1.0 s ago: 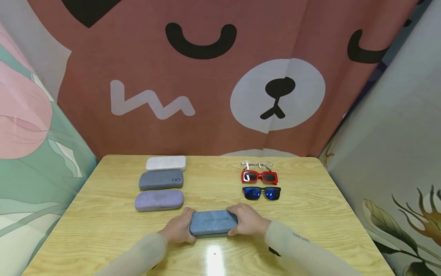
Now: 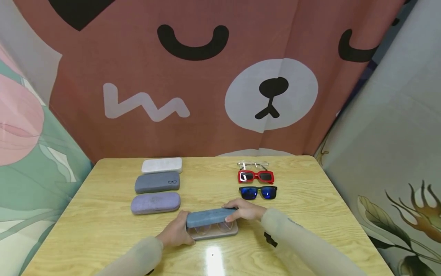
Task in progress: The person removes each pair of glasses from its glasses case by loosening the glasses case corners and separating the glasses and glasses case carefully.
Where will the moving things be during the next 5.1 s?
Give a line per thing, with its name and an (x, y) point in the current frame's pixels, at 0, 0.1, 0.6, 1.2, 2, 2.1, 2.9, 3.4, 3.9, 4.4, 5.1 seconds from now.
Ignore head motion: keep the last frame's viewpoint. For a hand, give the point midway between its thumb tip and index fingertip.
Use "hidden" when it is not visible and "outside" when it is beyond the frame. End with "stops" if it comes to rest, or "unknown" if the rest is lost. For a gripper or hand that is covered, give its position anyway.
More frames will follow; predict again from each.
thin gold-frame clear glasses: (212, 228) (212, 228) (212, 228) (212, 228) (209, 226) (209, 226) (210, 227) (210, 225) (216, 231) (227, 231) (243, 227)
right hand: (225, 212) (225, 211) (225, 208) (223, 211) (215, 227) (215, 227) (216, 228) (217, 227) (226, 231) (237, 229) (250, 224)

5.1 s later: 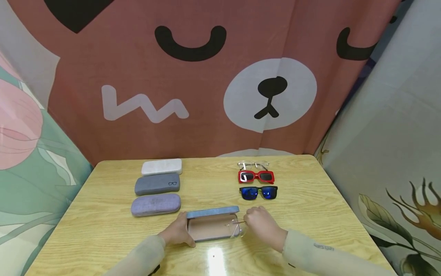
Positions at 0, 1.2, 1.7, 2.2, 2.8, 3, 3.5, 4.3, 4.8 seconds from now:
thin gold-frame clear glasses: (244, 228) (263, 216) (263, 213) stops
right hand: (251, 225) (269, 214) (267, 212) (265, 209) (265, 209) (266, 209) (267, 210) (265, 206) (264, 208)

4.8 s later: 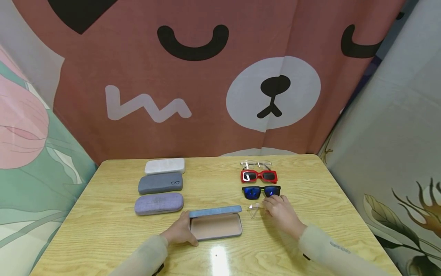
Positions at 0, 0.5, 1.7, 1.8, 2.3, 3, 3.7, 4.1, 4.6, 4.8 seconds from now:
right hand: (266, 207) (256, 210) (231, 211) (229, 211) (227, 213) (227, 217) (228, 227) stops

